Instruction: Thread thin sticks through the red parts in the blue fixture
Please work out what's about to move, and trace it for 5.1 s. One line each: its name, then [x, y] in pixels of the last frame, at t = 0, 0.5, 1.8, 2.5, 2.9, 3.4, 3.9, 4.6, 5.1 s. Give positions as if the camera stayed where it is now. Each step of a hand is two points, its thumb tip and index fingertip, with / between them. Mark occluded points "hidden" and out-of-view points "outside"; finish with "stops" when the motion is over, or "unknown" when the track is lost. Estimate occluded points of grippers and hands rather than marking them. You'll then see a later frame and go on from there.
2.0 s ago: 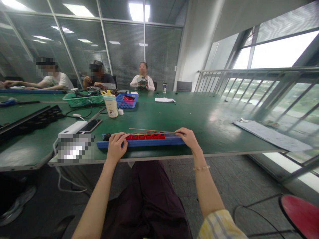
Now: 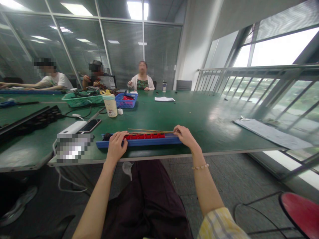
thin brass-colored stick: [154, 130] [155, 128] [162, 118] [158, 128] [151, 129] [150, 130] [150, 131] [152, 131] [153, 131]
left hand: [125, 140]/[129, 134] [125, 140]/[129, 134] [125, 140]/[129, 134] [125, 140]/[127, 133] [125, 139]/[124, 129] [125, 140]/[127, 131] stops
right hand: [175, 133]/[174, 133] [176, 133]/[175, 132] [180, 129]/[180, 129] [181, 127]/[180, 129] [174, 128]/[173, 130] [173, 129]/[172, 131] [174, 130]/[173, 131] [180, 127]/[179, 130] [182, 127]/[181, 130]

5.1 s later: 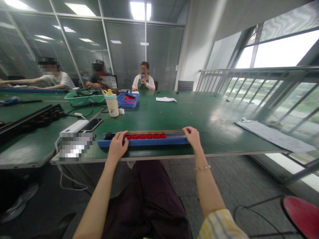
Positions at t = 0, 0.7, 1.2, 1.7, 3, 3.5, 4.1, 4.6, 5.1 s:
thin brass-colored stick: [155, 131] [155, 131] [156, 131] [158, 130] [175, 130] stops
right hand: [184, 128]/[182, 131] [182, 128]/[182, 130] [187, 128]/[186, 128] [188, 128]/[187, 129] [198, 133]/[196, 135] [198, 137]/[193, 136] [196, 130]/[192, 129] [186, 131]/[184, 133] [185, 131]/[184, 133]

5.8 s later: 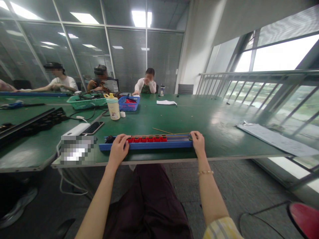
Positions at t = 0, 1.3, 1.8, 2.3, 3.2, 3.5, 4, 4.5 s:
thin brass-colored stick: [159, 134] [161, 134] [162, 134] [182, 121] [180, 133] stops
thin brass-colored stick: [157, 136] [158, 147] [158, 146] [158, 145] [158, 145] [158, 145] [158, 145] [156, 143]
right hand: [192, 133]/[190, 134] [181, 138]/[180, 138] [182, 138]/[181, 140] [199, 133]/[197, 133] [195, 138]/[193, 138] [200, 135]/[198, 134] [181, 139]/[181, 140] [178, 150]/[180, 152]

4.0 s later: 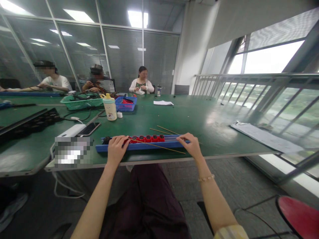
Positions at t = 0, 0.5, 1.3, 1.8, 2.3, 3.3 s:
thin brass-colored stick: [156, 145] [154, 144] [153, 137] [156, 136] [170, 125] [177, 132]
right hand: [178, 139]/[179, 140] [176, 150]/[177, 152] [175, 135]/[175, 135] [180, 134]/[179, 134] [191, 133]/[189, 134] [197, 136]/[196, 137]

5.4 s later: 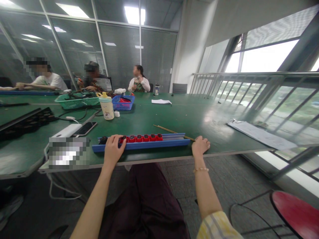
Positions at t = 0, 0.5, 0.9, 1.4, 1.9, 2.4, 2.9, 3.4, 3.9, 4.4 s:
thin brass-colored stick: [176, 132] [176, 133] [177, 133] [177, 133] [180, 134] [179, 133] [178, 133] [180, 133] [180, 131] [182, 131]
right hand: [197, 140]/[196, 139] [197, 141]/[199, 139] [199, 141]/[200, 142] [199, 141]/[198, 141] [205, 141]/[204, 142] [201, 141]/[200, 142] [200, 142]/[198, 142] [199, 143]/[197, 143] [198, 140]/[197, 141] [199, 139]/[196, 139]

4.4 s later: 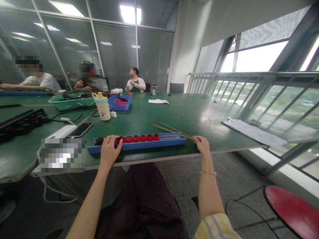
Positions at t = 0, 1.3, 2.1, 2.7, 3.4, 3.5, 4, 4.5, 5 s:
thin brass-colored stick: [174, 132] [173, 121] [146, 135] stops
thin brass-colored stick: [176, 131] [173, 119] [147, 134] [147, 133] [147, 134] [147, 133] [151, 128] [150, 132] [149, 134]
thin brass-colored stick: [179, 131] [179, 119] [150, 128] [151, 128] [151, 127] [151, 127] [156, 121] [156, 122] [152, 125]
right hand: [196, 139]/[192, 138] [195, 130]/[192, 131] [173, 133]/[171, 135] [173, 133]/[171, 135] [174, 133]/[172, 135] [174, 133]/[172, 135] [178, 132]/[176, 133] stops

